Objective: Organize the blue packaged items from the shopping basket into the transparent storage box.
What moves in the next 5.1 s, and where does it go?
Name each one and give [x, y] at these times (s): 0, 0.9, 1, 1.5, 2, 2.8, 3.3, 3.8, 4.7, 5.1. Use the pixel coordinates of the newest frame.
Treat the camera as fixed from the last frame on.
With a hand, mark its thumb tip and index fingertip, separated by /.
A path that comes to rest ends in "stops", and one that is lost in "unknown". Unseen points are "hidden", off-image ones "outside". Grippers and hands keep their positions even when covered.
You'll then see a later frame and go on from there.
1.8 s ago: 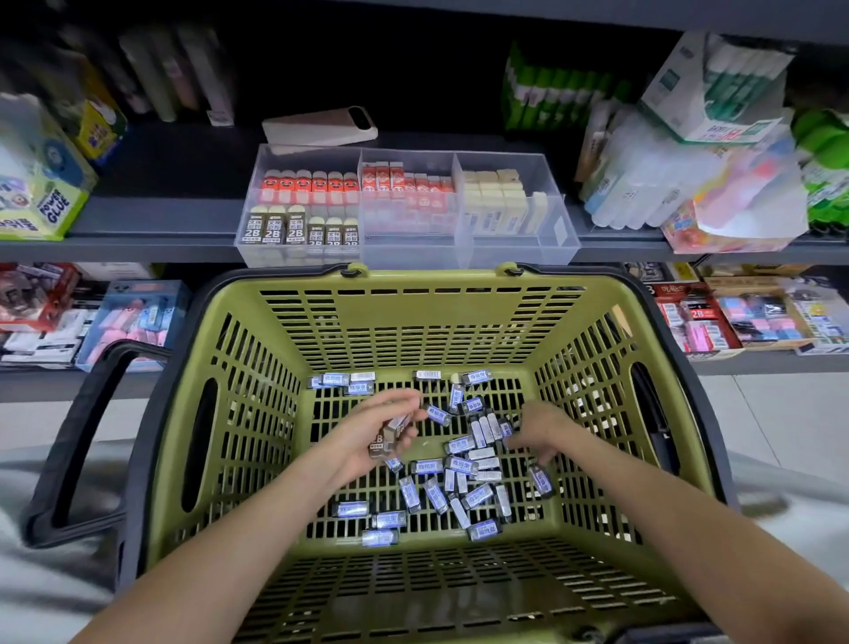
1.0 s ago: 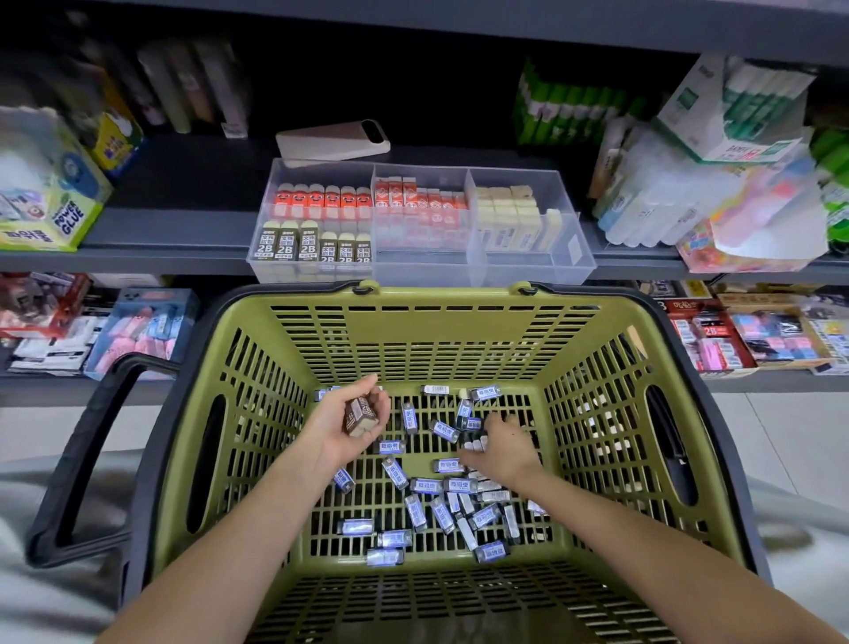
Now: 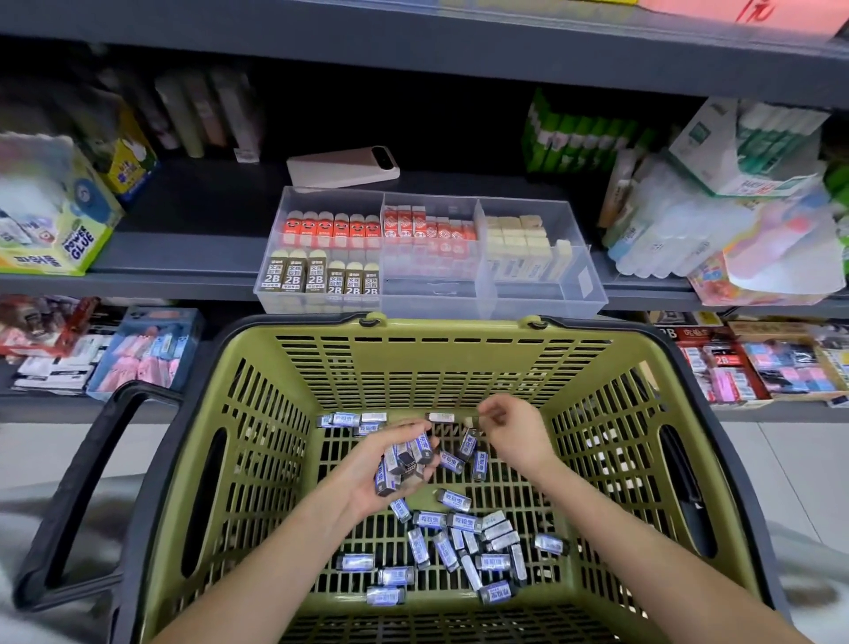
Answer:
brown 2B eraser: hidden [450, 397] [443, 365] [344, 243] hidden hidden hidden hidden hidden hidden
blue packaged eraser: hidden hidden hidden [232, 253] [246, 249] [396, 295] [405, 302] stops
blue packaged eraser: hidden hidden hidden [209, 292] [222, 286] [269, 227] [313, 242] [323, 248] [287, 255] [285, 251]
blue packaged eraser: [386, 477] [381, 461] [371, 447] [217, 323] [229, 317] [274, 262] [311, 273] [319, 283] [290, 289] [292, 292]
left hand: [431, 439]/[435, 433] [439, 415]/[442, 406] [429, 395]/[435, 391] [211, 215]/[239, 221] [227, 215]/[257, 221] [257, 156]/[295, 166] [309, 183]/[339, 204] [310, 184]/[348, 197] [265, 191]/[314, 212] [253, 185]/[317, 214]
right hand: [484, 422]/[475, 413] [446, 399]/[445, 391] [440, 364]/[434, 351] [331, 246]/[348, 240] [281, 209]/[295, 250] [406, 299]/[406, 297] [394, 254]/[412, 284] [314, 230]/[335, 254] [408, 289]/[405, 298] [297, 221]/[317, 238]

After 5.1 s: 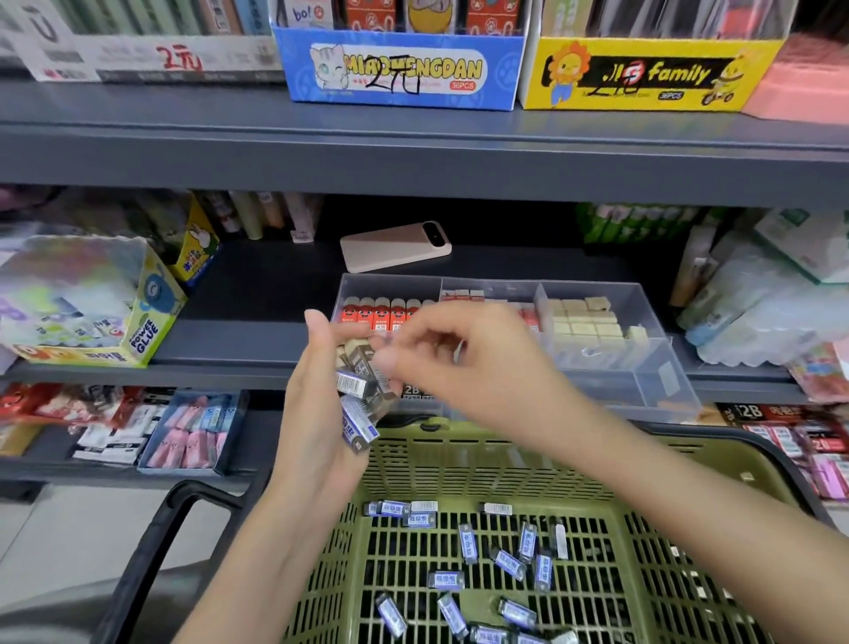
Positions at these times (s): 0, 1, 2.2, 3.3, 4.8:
brown 2B eraser: [367, 370] [363, 378] [339, 369] [354, 365] [328, 343]
brown 2B eraser: hidden [338, 379] [329, 404] [340, 401] [308, 364]
blue packaged eraser: [353, 385] [460, 381] [460, 382] [460, 382] hidden
blue packaged eraser: [357, 424] [347, 423] [463, 364] [449, 368] hidden
left hand: [321, 311]/[383, 332] [297, 310]/[366, 340] [311, 323]/[335, 335] [337, 333]/[348, 326] [312, 332]/[303, 313]
right hand: [367, 354]/[386, 366] [465, 364]/[483, 385] [472, 349]/[477, 365] [426, 349]/[437, 369] [419, 365]/[435, 372]

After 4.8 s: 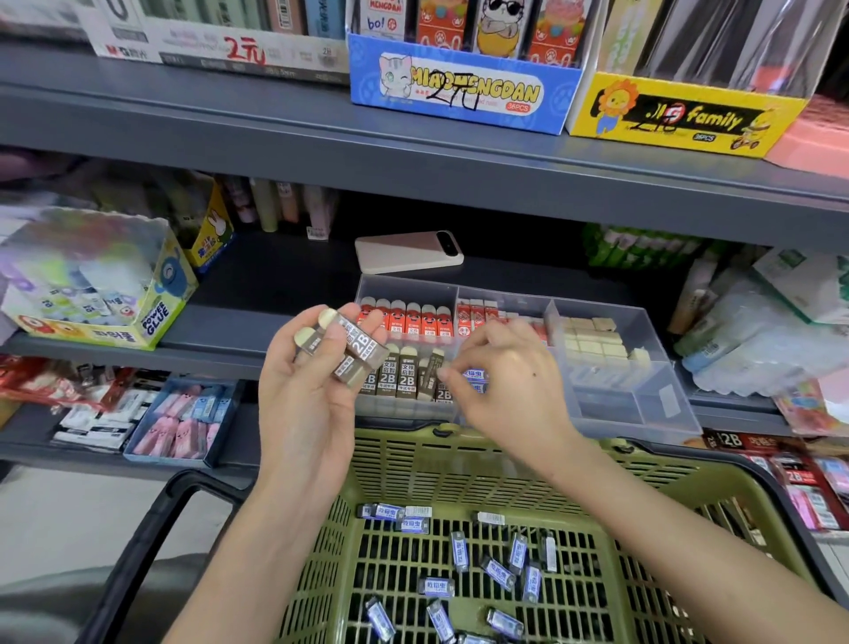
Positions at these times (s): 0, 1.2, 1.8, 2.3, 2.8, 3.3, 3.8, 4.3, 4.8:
brown 2B eraser: [356, 340] [358, 340] [362, 342] [385, 348] [449, 361] [443, 378] stops
brown 2B eraser: [334, 359] [336, 360] [338, 361] [355, 362] [342, 348] [351, 361] [401, 358] [427, 347] [354, 348]
left hand: [340, 327]/[334, 308] [348, 331]/[345, 312] [350, 333]/[348, 311] [375, 336]/[374, 318] [368, 330]/[379, 319] [362, 335]/[376, 316] [404, 345]/[412, 324] [332, 352]/[354, 323] [329, 350]/[355, 341]
right hand: [437, 369]/[451, 377] [423, 350]/[419, 323] [419, 360]/[416, 321] [380, 380]/[385, 347] [436, 362]/[446, 368] [435, 381]/[440, 393] [412, 384]/[406, 361] [426, 356]/[441, 374] [338, 348]/[368, 379]

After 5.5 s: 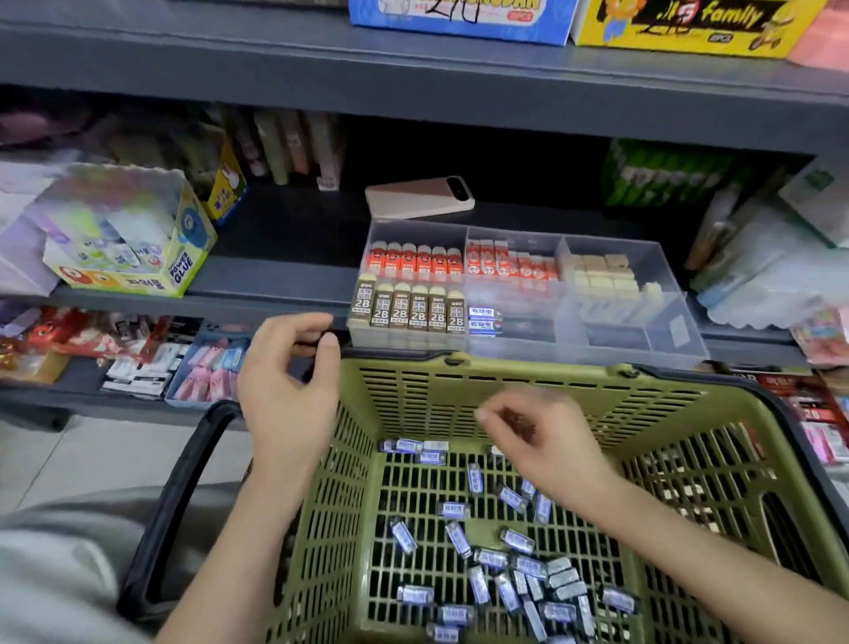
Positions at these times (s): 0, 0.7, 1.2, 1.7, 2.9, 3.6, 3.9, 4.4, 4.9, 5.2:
blue packaged eraser: hidden hidden hidden [496, 385] [540, 335] [531, 336] hidden hidden hidden hidden
blue packaged eraser: hidden hidden [485, 439] [457, 396] [408, 329] [411, 336] [436, 342] [541, 316] [526, 339] [528, 341]
blue packaged eraser: hidden hidden [512, 464] [485, 427] [423, 350] [427, 356] [454, 377] [432, 363] [440, 371] [437, 370]
blue packaged eraser: hidden hidden [485, 472] [454, 445] [406, 374] [412, 379] [436, 394] [415, 384] [422, 391] [420, 390]
left hand: [327, 334]/[332, 318] [423, 429]/[440, 420] [472, 398]/[517, 437] [472, 357]/[526, 383] [409, 301]/[461, 321] [408, 301]/[464, 333] [418, 301]/[483, 372] [410, 305]/[431, 368] [422, 312]/[438, 376] [418, 309]/[435, 374]
right hand: [475, 409]/[473, 418] [507, 496]/[514, 460] [457, 495]/[463, 410] [508, 377]/[488, 322] [509, 339]/[512, 331] [502, 316]/[515, 336] [442, 339]/[441, 333] [526, 306]/[531, 300] [509, 325]/[516, 323] [513, 323]/[521, 332]

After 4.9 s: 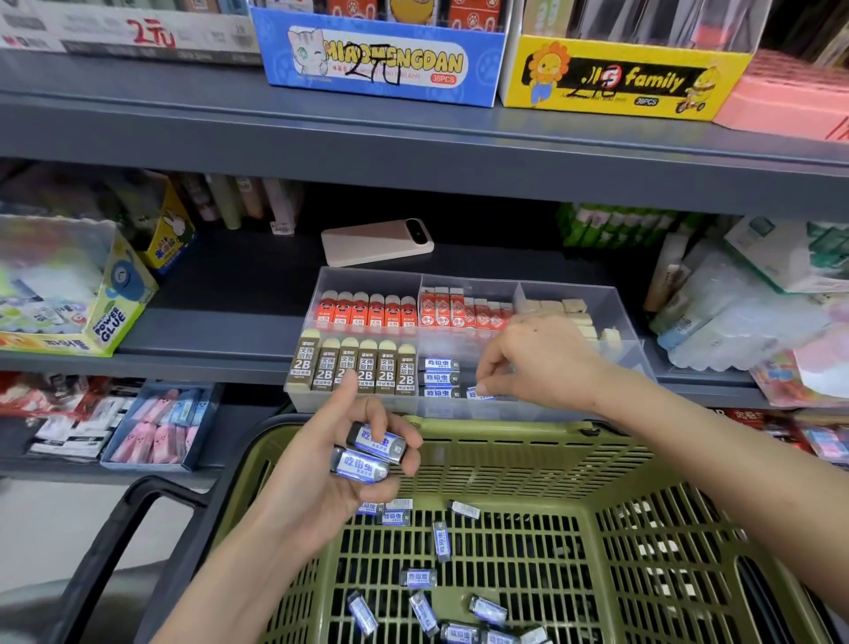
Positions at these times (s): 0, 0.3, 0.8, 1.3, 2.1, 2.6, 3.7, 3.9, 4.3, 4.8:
blue packaged eraser: [378, 444] [375, 442] [385, 433] [473, 347] [479, 379] hidden [485, 381] stops
blue packaged eraser: [359, 466] [358, 465] [368, 460] [345, 448] [356, 438] [441, 409] [480, 364] stops
left hand: [361, 376]/[377, 448] [356, 372]/[375, 445] [361, 371]/[418, 401] [341, 369]/[398, 385] [346, 362]/[407, 384] [410, 347]/[470, 363] [507, 405]/[476, 375] [507, 408]/[479, 371] [506, 408]/[477, 375] [480, 408]/[468, 384]
right hand: [464, 377]/[472, 374] [468, 375]/[479, 383] [411, 396]/[415, 399] [469, 354]/[468, 336] [472, 357]/[485, 364] [429, 425]/[434, 411] [497, 373]/[499, 365] [487, 363]/[489, 367] [492, 361]/[504, 344] [505, 363]/[504, 359]

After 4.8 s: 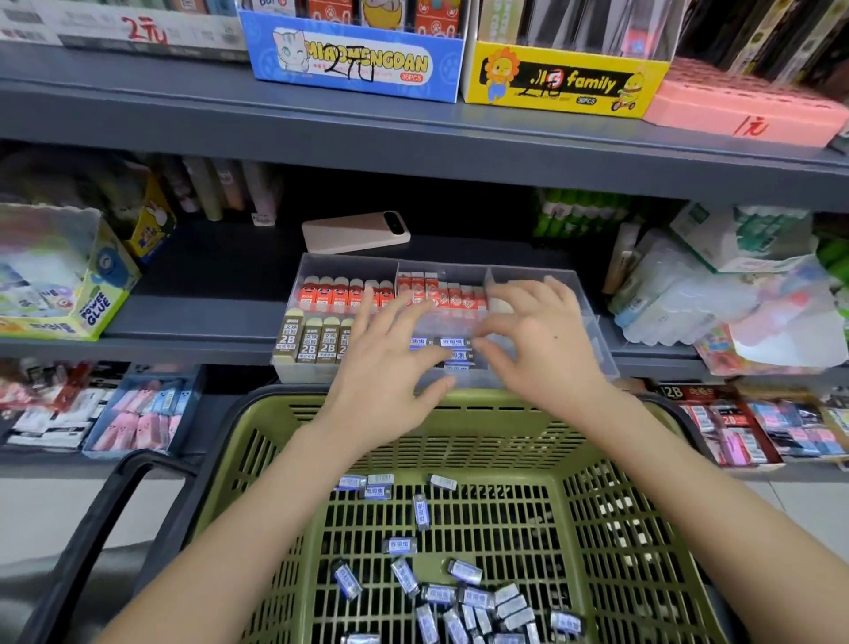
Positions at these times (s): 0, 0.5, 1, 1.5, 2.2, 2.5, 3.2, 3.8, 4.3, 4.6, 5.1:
blue packaged eraser: hidden hidden [470, 592] [470, 587] [349, 432] [365, 329] [420, 343] [417, 356] stops
blue packaged eraser: hidden hidden hidden hidden hidden [276, 385] [303, 321] [332, 303] [356, 316] [428, 329] [414, 340]
blue packaged eraser: hidden hidden hidden hidden [284, 465] [238, 404] hidden hidden hidden [296, 337] [311, 342]
left hand: [452, 379]/[442, 360] [396, 463]/[395, 461] [401, 485]/[407, 479] [390, 486]/[397, 491] [320, 414]/[345, 425] [274, 373]/[291, 363] [297, 299]/[305, 301] [320, 300]/[317, 297] [348, 295]/[343, 306] [305, 291]/[344, 304] [329, 315]/[338, 279]
right hand: [474, 339]/[474, 336] outside/[450, 551] [461, 622]/[450, 573] [460, 611]/[452, 588] [314, 443]/[305, 421] [338, 346]/[346, 335] [417, 353]/[408, 335] [425, 353]/[412, 369] [367, 312]/[368, 318] [449, 320]/[439, 333] [412, 337]/[416, 346]

